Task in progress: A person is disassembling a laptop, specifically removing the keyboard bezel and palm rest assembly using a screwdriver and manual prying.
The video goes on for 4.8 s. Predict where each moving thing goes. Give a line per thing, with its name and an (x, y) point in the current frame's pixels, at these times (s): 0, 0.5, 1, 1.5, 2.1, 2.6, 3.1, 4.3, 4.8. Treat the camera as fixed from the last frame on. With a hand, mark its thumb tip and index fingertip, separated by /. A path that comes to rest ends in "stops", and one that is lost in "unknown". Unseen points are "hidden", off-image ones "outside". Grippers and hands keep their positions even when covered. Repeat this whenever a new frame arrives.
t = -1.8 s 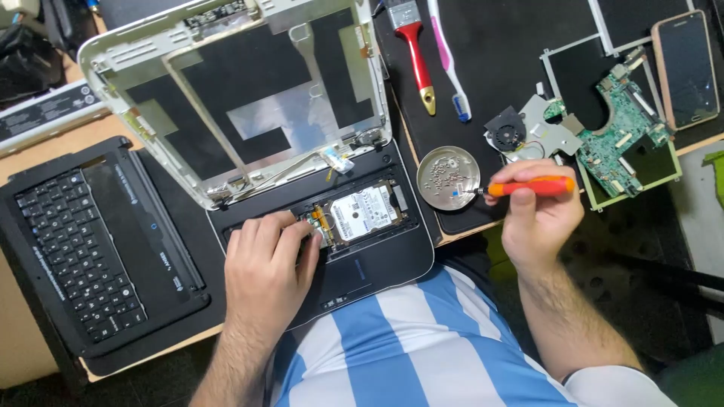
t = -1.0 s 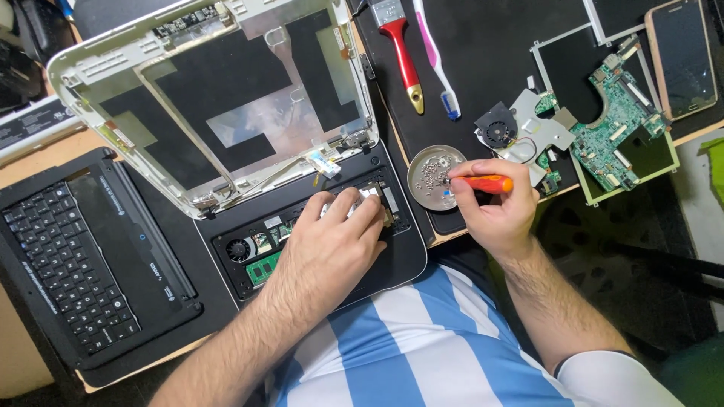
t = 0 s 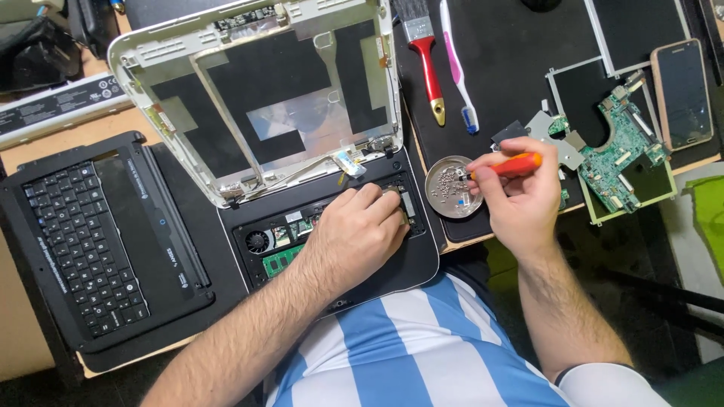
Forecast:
orange and red screwdriver: (505, 168) (503, 164) (486, 174) (442, 162) (443, 161) (438, 171) (441, 178) (436, 174) (435, 175)
left hand: (402, 224)/(393, 215) (400, 225)/(394, 216) (397, 226)/(390, 218) (391, 217)/(387, 208) (387, 213)/(385, 195) (385, 205)/(387, 202) (387, 205)/(383, 204) (384, 207)/(387, 201) (383, 208)/(386, 202)
right hand: (482, 165)/(507, 145) (485, 163)/(509, 134) (470, 173)/(494, 134) (428, 165)/(449, 121) (427, 165)/(445, 124) (422, 180)/(439, 137) (423, 183)/(445, 143) (421, 174)/(436, 143) (420, 174)/(433, 146)

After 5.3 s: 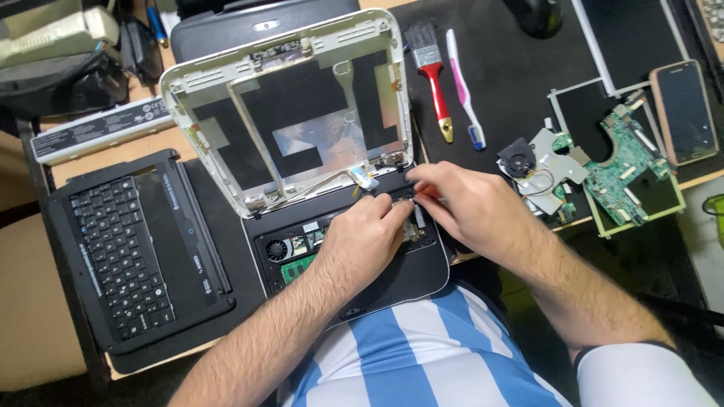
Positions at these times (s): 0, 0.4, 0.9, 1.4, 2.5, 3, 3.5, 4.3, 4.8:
right hand: (422, 195)/(413, 176) (417, 195)/(416, 188) (424, 191)/(424, 190) (434, 195)/(435, 195) (426, 203)/(410, 201) (429, 197)/(427, 193) (428, 194)/(421, 191) (425, 194)/(423, 195) (429, 191)/(429, 191)

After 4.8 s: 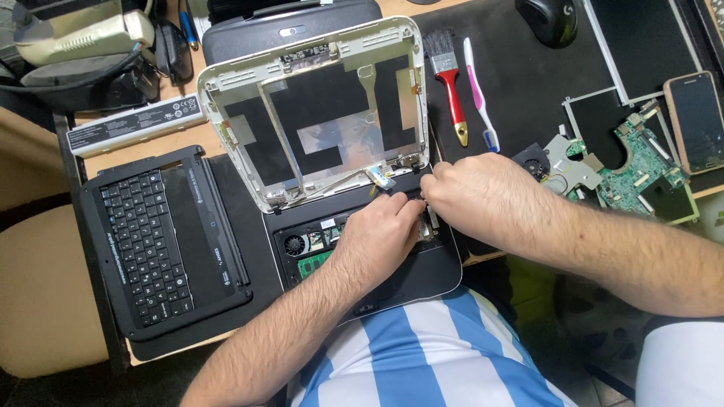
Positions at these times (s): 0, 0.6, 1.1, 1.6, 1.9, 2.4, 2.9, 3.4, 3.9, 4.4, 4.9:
orange and red screwdriver: hidden hidden hidden hidden hidden (516, 195) (511, 200) (505, 202) (493, 212) (488, 214) (488, 217)
left hand: (412, 222)/(414, 213) (412, 220)/(410, 215) (414, 219)/(410, 217) (414, 219)/(411, 216) (413, 222)/(411, 215) (413, 223)/(418, 207) (414, 223)/(419, 207) (414, 222)/(419, 207) (428, 223)/(430, 208) (431, 218)/(424, 217) (429, 218)/(425, 218)
right hand: (447, 191)/(446, 191) (441, 192)/(435, 193) (439, 195)/(436, 194) (442, 192)/(435, 195) (447, 199)/(438, 196) (493, 195)/(502, 183) (494, 194)/(516, 189) (490, 195)/(511, 187) (481, 210)/(506, 195) (475, 215)/(501, 197) (473, 217)/(500, 200)

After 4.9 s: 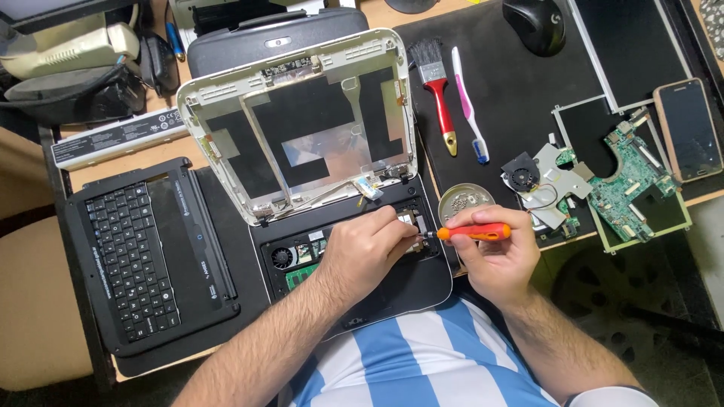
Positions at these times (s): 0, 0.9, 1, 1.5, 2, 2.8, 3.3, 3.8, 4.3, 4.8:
orange and red screwdriver: (468, 233) (467, 237) (466, 237) (459, 248) (431, 244) (470, 231) (456, 233) stops
left hand: (412, 233)/(407, 233) (410, 235)/(408, 231) (410, 235)/(407, 231) (409, 234)/(407, 233) (402, 237)/(401, 233) (406, 265)/(407, 245) (417, 269)/(415, 247) stops
right hand: (454, 232)/(480, 216) (451, 236)/(477, 223) (450, 237)/(475, 224) (435, 247)/(464, 235) (415, 250)/(438, 245) (452, 237)/(504, 213) (440, 237)/(477, 213) (439, 237)/(470, 215) stops

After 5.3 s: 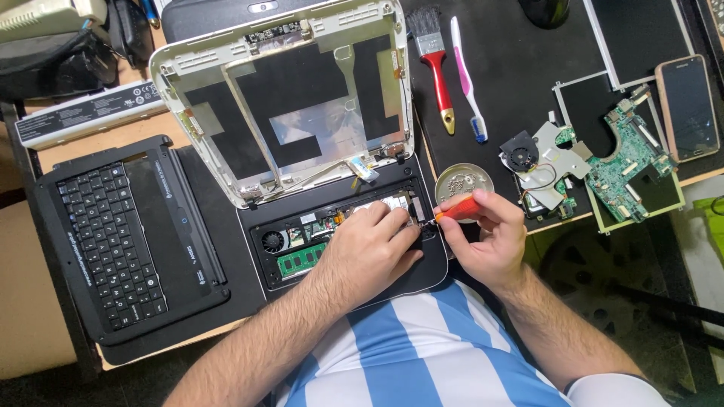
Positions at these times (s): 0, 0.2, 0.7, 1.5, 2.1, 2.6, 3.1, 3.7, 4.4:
orange and red screwdriver: (455, 209) (455, 209) (456, 205) (445, 216) (424, 230) (427, 226) (432, 220) stops
right hand: (442, 216)/(478, 187) (441, 217)/(477, 187) (444, 210)/(481, 178) (430, 220)/(456, 199) (421, 232)/(417, 221) (423, 226)/(427, 216) (426, 224)/(432, 210) (424, 223)/(430, 209) (422, 219)/(427, 210)

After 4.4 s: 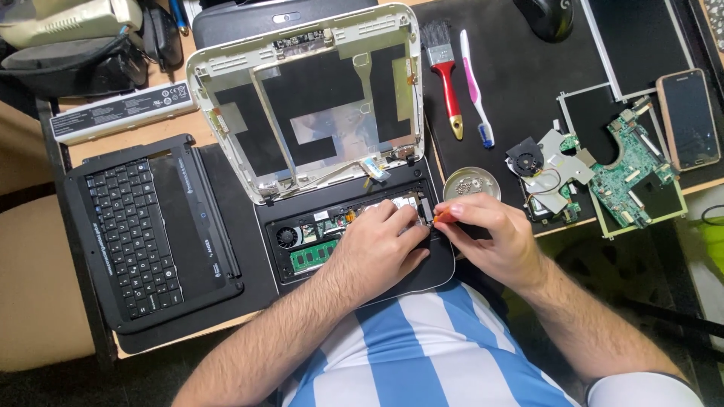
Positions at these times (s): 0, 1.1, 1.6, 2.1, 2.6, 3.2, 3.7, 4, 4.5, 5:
right hand: (436, 216)/(442, 205) (435, 221)/(443, 211) (432, 220)/(442, 208) (436, 222)/(435, 213) (429, 225)/(422, 210) (433, 224)/(429, 206) (429, 225)/(435, 215) (432, 222)/(441, 210) (430, 227)/(439, 219) (436, 221)/(451, 211)

